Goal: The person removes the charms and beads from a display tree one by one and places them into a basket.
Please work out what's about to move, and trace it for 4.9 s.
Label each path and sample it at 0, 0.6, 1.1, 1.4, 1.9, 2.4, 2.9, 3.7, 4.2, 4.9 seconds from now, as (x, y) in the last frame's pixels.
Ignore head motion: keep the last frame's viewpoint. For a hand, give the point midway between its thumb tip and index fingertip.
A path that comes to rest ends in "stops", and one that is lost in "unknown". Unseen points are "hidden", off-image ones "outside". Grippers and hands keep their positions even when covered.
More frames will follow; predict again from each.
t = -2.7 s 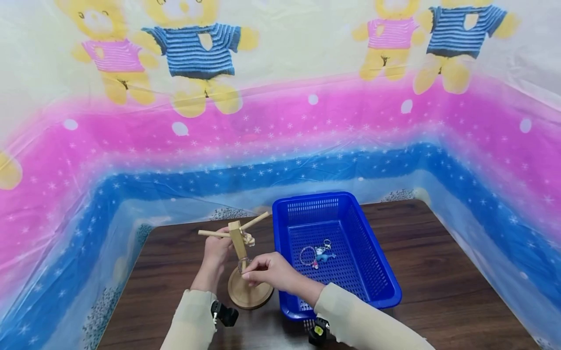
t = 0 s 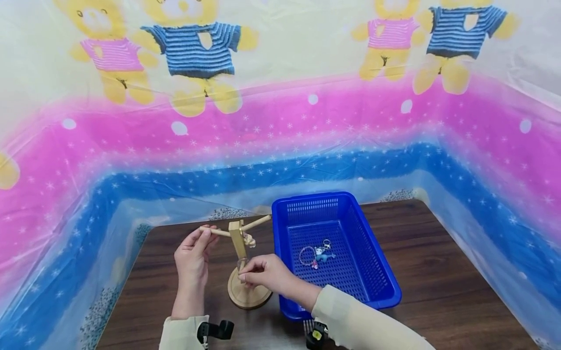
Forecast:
pale purple bead bracelet: (241, 266) (241, 266) (241, 266) (241, 266) (241, 266) (244, 268) (245, 268) (246, 273) (244, 277) (242, 281)
right hand: (237, 271) (243, 266) (250, 261) (247, 258) (245, 258) (245, 258) (244, 260) (242, 263) (241, 267) (240, 271)

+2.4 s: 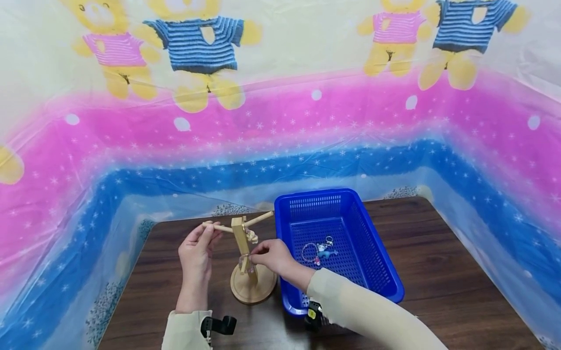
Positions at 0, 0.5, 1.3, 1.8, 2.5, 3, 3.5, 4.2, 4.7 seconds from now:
pale purple bead bracelet: (246, 264) (247, 265) (247, 270) (245, 274) (244, 277) (243, 281) (255, 270) (286, 244) (300, 237)
right hand: (247, 254) (246, 256) (245, 259) (243, 263) (243, 267) (242, 270) (253, 258) (281, 234) (294, 225)

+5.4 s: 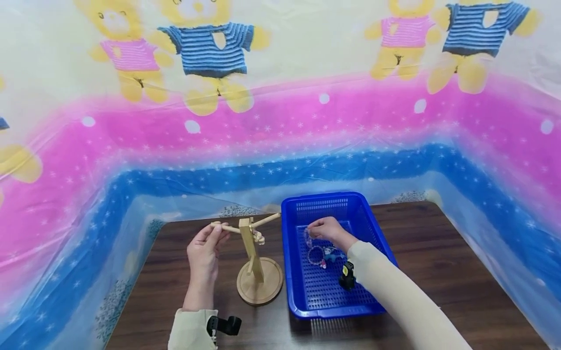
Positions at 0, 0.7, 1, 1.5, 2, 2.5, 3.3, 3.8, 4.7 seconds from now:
right hand: (302, 229) (306, 228) (311, 229) (317, 234) (320, 236) (320, 237) (321, 238) (313, 230) (299, 222)

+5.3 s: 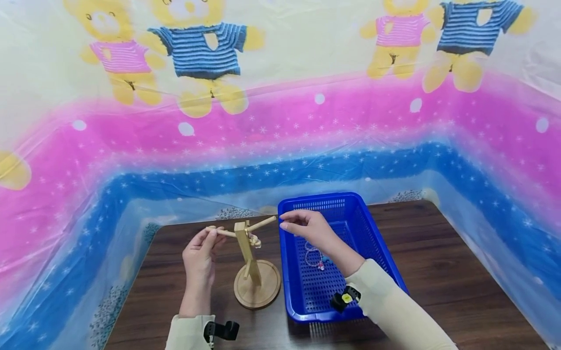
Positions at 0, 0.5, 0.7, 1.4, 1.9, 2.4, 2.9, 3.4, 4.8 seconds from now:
left hand: (215, 225) (215, 225) (215, 225) (216, 222) (217, 218) (223, 212) (229, 209) (231, 208) (220, 248)
right hand: (276, 219) (269, 213) (268, 214) (269, 220) (266, 230) (254, 241) (243, 247) (238, 249) (238, 248)

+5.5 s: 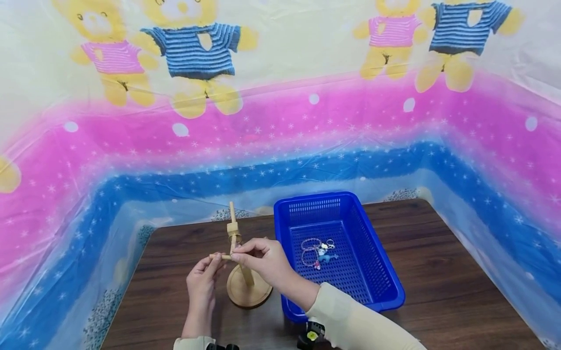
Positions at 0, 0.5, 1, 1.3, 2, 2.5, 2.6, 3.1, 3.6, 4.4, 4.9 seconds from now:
cream and pink charm keyring: (241, 249) (241, 249) (241, 249) (241, 249) (238, 252) (238, 252) (238, 252) (238, 253) (235, 257) (235, 270) (253, 272)
right hand: (231, 250) (234, 243) (242, 233) (239, 233) (236, 234) (236, 234) (236, 234) (236, 235) (235, 238) (234, 249) (251, 251)

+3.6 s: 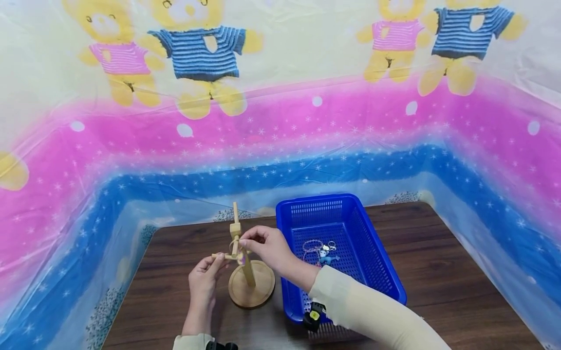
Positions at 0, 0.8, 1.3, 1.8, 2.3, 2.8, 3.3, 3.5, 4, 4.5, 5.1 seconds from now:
cream and pink charm keyring: (239, 256) (240, 267) (258, 269) (293, 263) (310, 260) (317, 269) (319, 271) (317, 269) stops
right hand: (238, 238) (236, 249) (253, 250) (287, 247) (302, 245) (309, 256) (309, 258) (307, 255) stops

